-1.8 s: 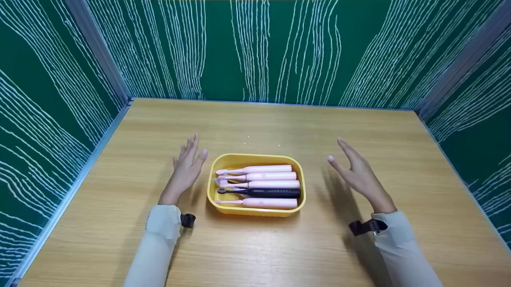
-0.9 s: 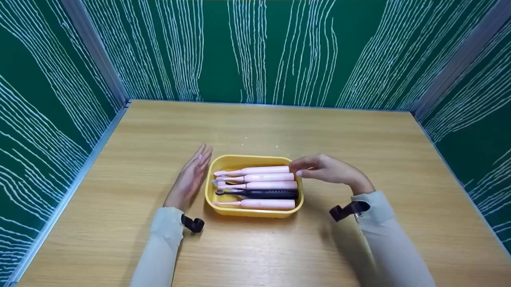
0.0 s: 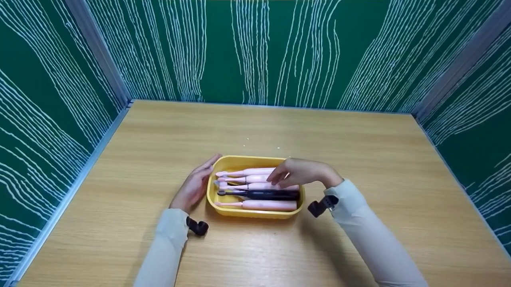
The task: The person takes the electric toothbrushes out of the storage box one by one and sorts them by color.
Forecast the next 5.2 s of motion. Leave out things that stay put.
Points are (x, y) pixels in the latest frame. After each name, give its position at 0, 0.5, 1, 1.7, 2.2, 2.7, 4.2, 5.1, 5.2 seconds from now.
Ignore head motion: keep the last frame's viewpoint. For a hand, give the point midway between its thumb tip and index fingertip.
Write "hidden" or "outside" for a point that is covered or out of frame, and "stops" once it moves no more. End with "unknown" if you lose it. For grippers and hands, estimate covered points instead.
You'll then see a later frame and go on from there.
black electric toothbrush: (263, 195) (263, 195) (263, 195) (260, 195) (261, 196) (261, 196) (262, 193) (263, 181) (263, 180)
right hand: (282, 184) (275, 187) (271, 189) (268, 194) (270, 194) (269, 194) (271, 193) (274, 181) (274, 179)

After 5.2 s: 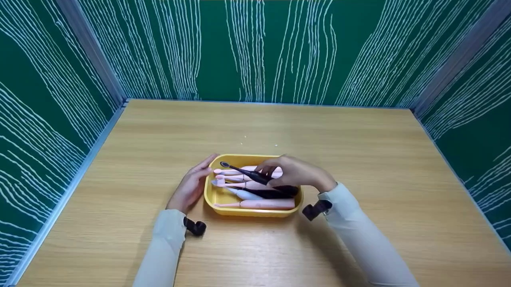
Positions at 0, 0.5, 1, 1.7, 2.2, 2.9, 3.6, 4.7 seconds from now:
black electric toothbrush: (260, 179) (262, 171) (266, 161) (280, 142) (296, 132) (303, 129) (303, 133) (305, 135)
right hand: (272, 178) (273, 171) (276, 162) (292, 143) (306, 133) (314, 129) (314, 133) (315, 135)

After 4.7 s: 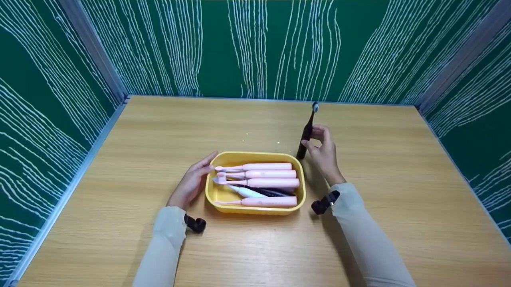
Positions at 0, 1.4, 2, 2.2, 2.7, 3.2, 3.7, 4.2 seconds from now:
right hand: (318, 133) (318, 135) (320, 135) (321, 134) (328, 135) (322, 140) (302, 151) (286, 171)

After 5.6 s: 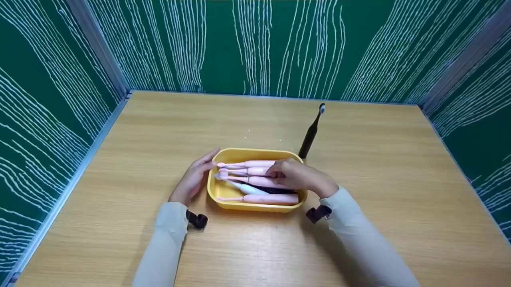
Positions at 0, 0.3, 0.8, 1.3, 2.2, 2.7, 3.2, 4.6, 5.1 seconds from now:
pink electric toothbrush: (263, 181) (263, 182) (261, 185) (262, 185) (261, 181) (262, 178) (265, 171) (301, 143) (323, 133)
right hand: (280, 178) (279, 180) (277, 185) (276, 185) (276, 182) (279, 179) (282, 174) (314, 151) (335, 140)

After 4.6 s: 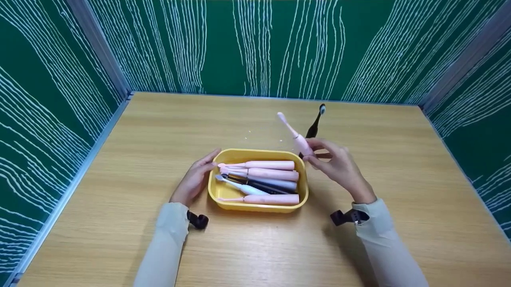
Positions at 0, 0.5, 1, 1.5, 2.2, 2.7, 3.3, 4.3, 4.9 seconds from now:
pink electric toothbrush: (301, 143) (324, 133) (339, 133) (347, 134) (350, 136) stops
right hand: (315, 150) (335, 140) (348, 138) (356, 139) (358, 140) (356, 141) (355, 143) (360, 141) (364, 143)

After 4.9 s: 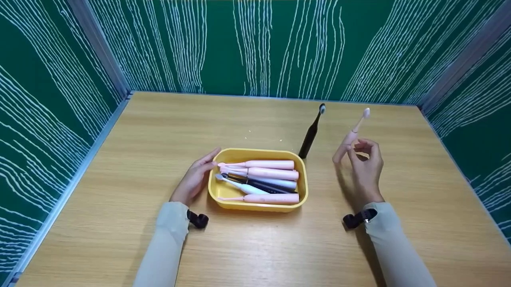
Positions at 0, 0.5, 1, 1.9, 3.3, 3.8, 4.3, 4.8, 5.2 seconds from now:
right hand: (364, 142) (360, 142) (344, 144) (313, 149) (287, 166) (285, 169) (284, 173) stops

